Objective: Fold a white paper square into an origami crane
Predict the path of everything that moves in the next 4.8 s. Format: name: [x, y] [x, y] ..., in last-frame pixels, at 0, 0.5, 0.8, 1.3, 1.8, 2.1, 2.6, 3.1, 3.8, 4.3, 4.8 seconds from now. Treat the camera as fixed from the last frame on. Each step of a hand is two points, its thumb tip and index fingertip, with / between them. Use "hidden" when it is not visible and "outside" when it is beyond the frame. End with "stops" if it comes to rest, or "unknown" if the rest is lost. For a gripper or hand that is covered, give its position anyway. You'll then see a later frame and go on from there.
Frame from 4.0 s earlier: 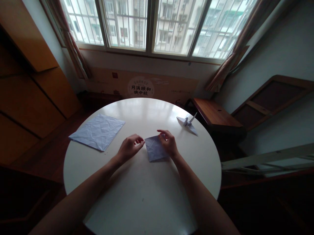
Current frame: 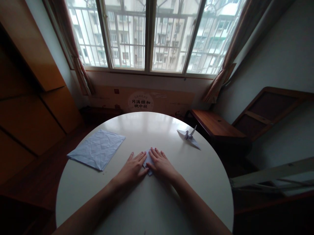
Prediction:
right hand: [147, 164]/[149, 151] [151, 164]/[151, 151] [151, 164]/[151, 152] [151, 165]/[151, 152] [148, 165]/[147, 153] [149, 167]/[147, 154] [149, 167]/[147, 154] [150, 164]/[148, 154] [151, 162]/[149, 153] [152, 163]/[152, 152] [155, 158]/[155, 149]

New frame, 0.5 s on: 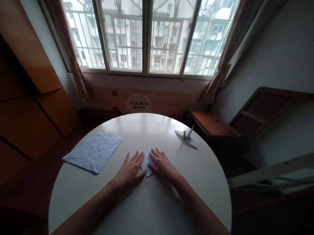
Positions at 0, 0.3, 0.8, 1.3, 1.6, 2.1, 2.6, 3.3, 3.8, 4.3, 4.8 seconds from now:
left hand: [146, 170]/[146, 155] [146, 170]/[146, 155] [146, 170]/[146, 155] [146, 171]/[147, 156] [147, 170]/[146, 156] [147, 172]/[149, 157] [147, 171]/[145, 155] [147, 172]/[147, 157] [147, 172]/[147, 157] [147, 173]/[147, 157] [150, 176]/[152, 162]
right hand: [148, 165]/[149, 152] [149, 166]/[149, 153] [149, 167]/[149, 153] [146, 167]/[144, 154] [147, 169]/[145, 155] [147, 169]/[145, 156] [148, 166]/[146, 155] [149, 164]/[146, 155] [150, 164]/[150, 153] [153, 160]/[153, 150] [152, 163]/[151, 153]

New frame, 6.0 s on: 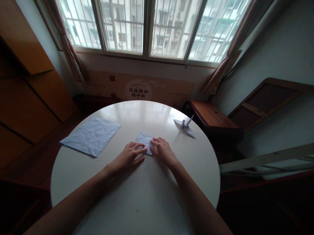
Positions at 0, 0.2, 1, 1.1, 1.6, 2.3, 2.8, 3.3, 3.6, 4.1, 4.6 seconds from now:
left hand: [144, 158]/[150, 150] [145, 161]/[151, 151] [139, 150]/[143, 144] [138, 150]/[144, 145] [144, 159]/[146, 151] [142, 155]/[145, 146] [142, 157]/[146, 151] [140, 153]/[142, 152] [140, 153]/[141, 153] [138, 151]/[140, 152] [137, 150]/[136, 152]
right hand: [150, 147]/[149, 142] [150, 147]/[149, 141] [146, 147]/[143, 145] [146, 146]/[143, 144] [150, 147]/[148, 141] [153, 146]/[146, 140] [152, 148]/[146, 146] [148, 152]/[143, 149] [148, 152]/[144, 150] [149, 150]/[146, 150] [151, 149]/[150, 150]

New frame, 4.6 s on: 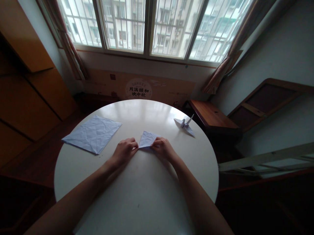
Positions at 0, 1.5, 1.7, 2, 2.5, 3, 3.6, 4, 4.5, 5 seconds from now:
right hand: [151, 147]/[150, 148] [148, 149]/[146, 150] [150, 148]/[148, 149] [150, 147]/[149, 148] [147, 149]/[146, 150] [146, 151]/[147, 149] [145, 150]/[144, 152] [149, 145]/[149, 147] [145, 150]/[144, 151] [149, 148]/[148, 148]

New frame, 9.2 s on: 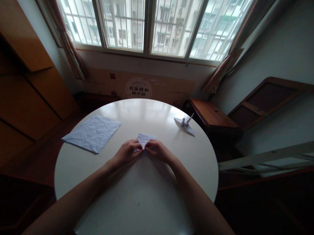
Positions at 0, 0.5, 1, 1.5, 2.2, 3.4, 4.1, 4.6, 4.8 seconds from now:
left hand: [142, 151]/[141, 152] [143, 151]/[142, 152] [143, 152]/[143, 153] [143, 152]/[144, 153] [143, 152]/[144, 152] [143, 152]/[144, 153] [142, 152]/[143, 153] [136, 152]/[136, 155] [131, 150]/[131, 151]

